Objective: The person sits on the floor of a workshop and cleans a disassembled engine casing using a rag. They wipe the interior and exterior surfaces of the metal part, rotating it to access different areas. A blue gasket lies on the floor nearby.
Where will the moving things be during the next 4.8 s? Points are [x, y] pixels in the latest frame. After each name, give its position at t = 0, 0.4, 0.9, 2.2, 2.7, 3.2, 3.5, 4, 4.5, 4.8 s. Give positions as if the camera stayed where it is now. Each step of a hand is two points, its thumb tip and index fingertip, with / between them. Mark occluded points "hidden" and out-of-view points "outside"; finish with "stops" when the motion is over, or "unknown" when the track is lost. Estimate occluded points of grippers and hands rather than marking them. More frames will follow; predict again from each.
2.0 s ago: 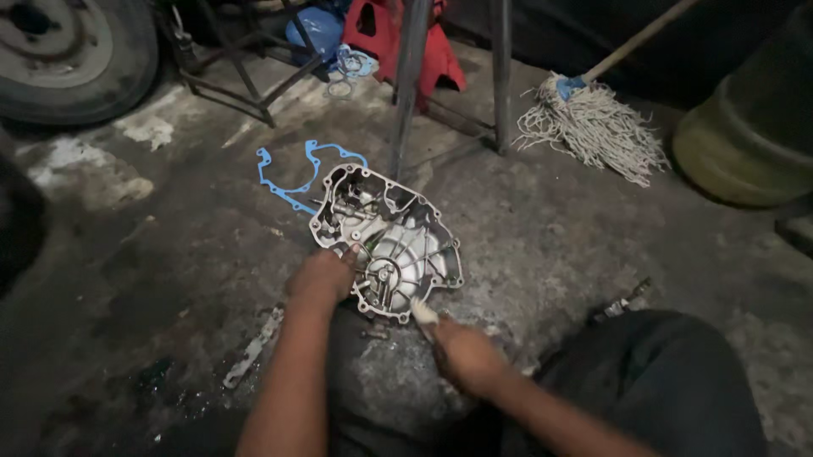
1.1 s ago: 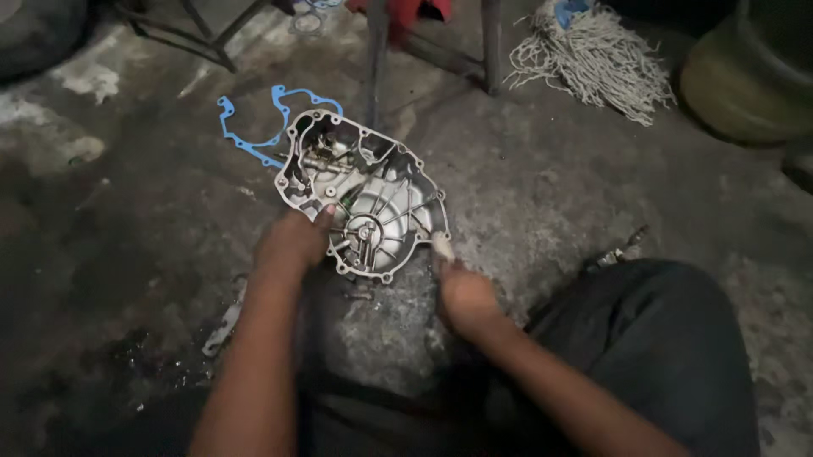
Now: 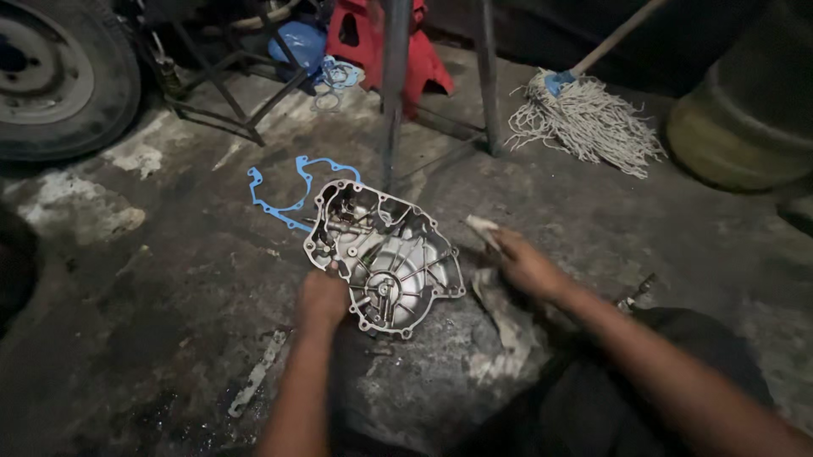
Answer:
silver engine casing: [385, 259] [358, 268] [349, 270] [351, 268] stops
dirty beige rag: [493, 273] [453, 303] [434, 305] [434, 318] [422, 288] [432, 273] [432, 280] [427, 338] [414, 230] [432, 267]
left hand: [336, 266]/[333, 283] [304, 256]/[299, 268] [297, 255]/[292, 258] [295, 257]/[287, 262] [298, 256]/[288, 254] [298, 257]/[290, 270] stops
right hand: [495, 254]/[484, 238] [466, 313]/[450, 302] [450, 318]/[444, 312] [450, 333]/[436, 323] [438, 298]/[420, 291] [435, 288]/[429, 277] [440, 297]/[432, 289] [443, 357]/[429, 347] [439, 242]/[418, 231] [448, 279]/[432, 269]

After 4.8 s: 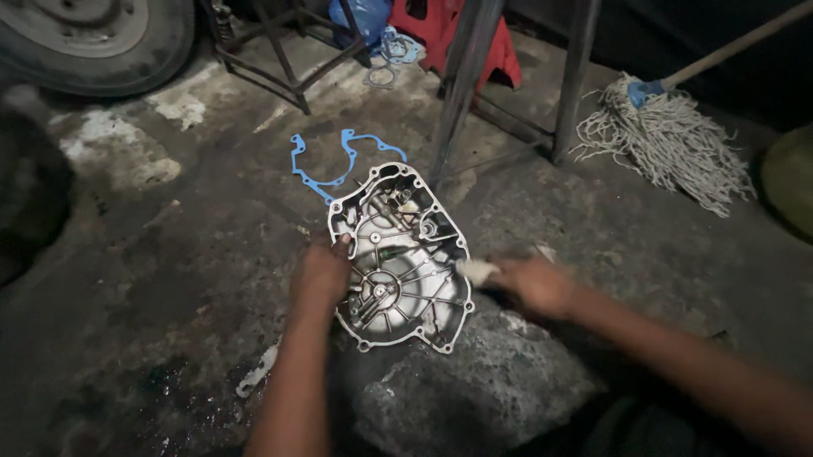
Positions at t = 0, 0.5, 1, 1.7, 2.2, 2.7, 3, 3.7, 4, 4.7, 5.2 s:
silver engine casing: [400, 260] [395, 258] [394, 262] [381, 261] [389, 260] [387, 256] [391, 258] [392, 253] [390, 252] [382, 260] [381, 263]
dirty beige rag: [484, 274] [468, 215] [482, 238] [443, 219] [487, 226] [441, 195] [473, 238] [466, 213] [430, 168] [422, 171] [409, 173]
right hand: [501, 292]/[484, 276] [488, 235]/[465, 221] [505, 270]/[489, 249] [446, 240]/[445, 233] [498, 248]/[489, 235] [459, 210]/[445, 203] [488, 253]/[472, 243] [487, 246]/[461, 215] [441, 199]/[430, 177] [410, 191]/[417, 176] [402, 185]/[407, 180]

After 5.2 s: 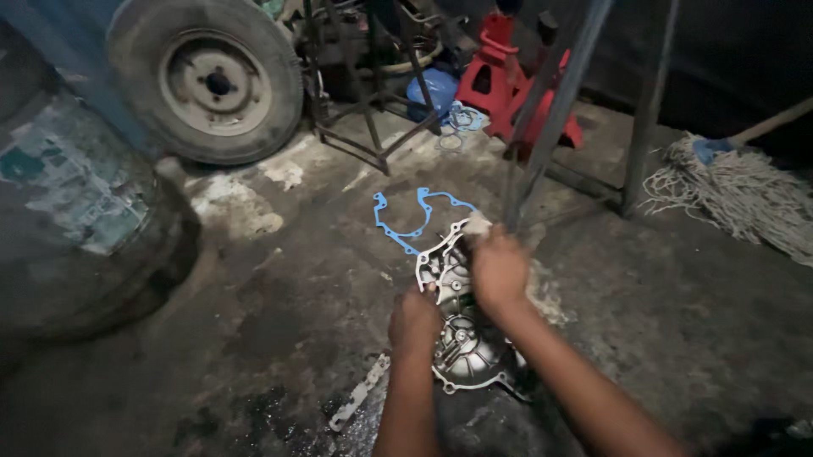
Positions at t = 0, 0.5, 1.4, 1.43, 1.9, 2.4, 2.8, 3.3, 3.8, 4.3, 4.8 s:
dirty beige rag: [485, 234] [504, 276] [430, 299] [430, 291] [493, 309] [503, 319] [487, 338] [487, 376] [468, 346] [464, 278] [455, 281]
left hand: [431, 286]/[424, 295] [429, 285]/[419, 281] [351, 257]/[336, 260] [335, 253]/[314, 249] [276, 256]/[231, 239] [293, 257]/[254, 241] [300, 259]/[266, 244] [315, 253]/[282, 236] [324, 250]/[293, 234] [325, 256]/[295, 240] [327, 258]/[302, 242]
right hand: [479, 244]/[482, 240] [447, 274]/[444, 263] [445, 318]/[431, 308] [446, 310]/[432, 300] [472, 351]/[455, 341] [450, 347]/[441, 340] [442, 374]/[430, 366] [507, 410]/[483, 395] [474, 376]/[467, 360] [463, 307]/[458, 281] [457, 314]/[449, 298]

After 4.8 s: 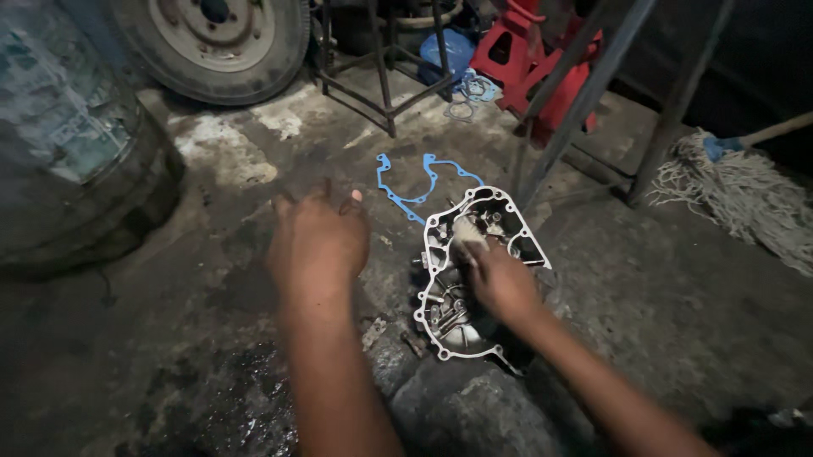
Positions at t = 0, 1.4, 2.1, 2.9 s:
dirty beige rag: [470, 239] [462, 221] [450, 234] [568, 379]
left hand: [352, 196]/[320, 178] [355, 199]/[321, 181] [360, 197]/[326, 180] [376, 204]/[342, 184]
right hand: [469, 273]/[461, 256] [473, 249]/[460, 228] [462, 253]/[462, 242] [578, 370]/[578, 358]

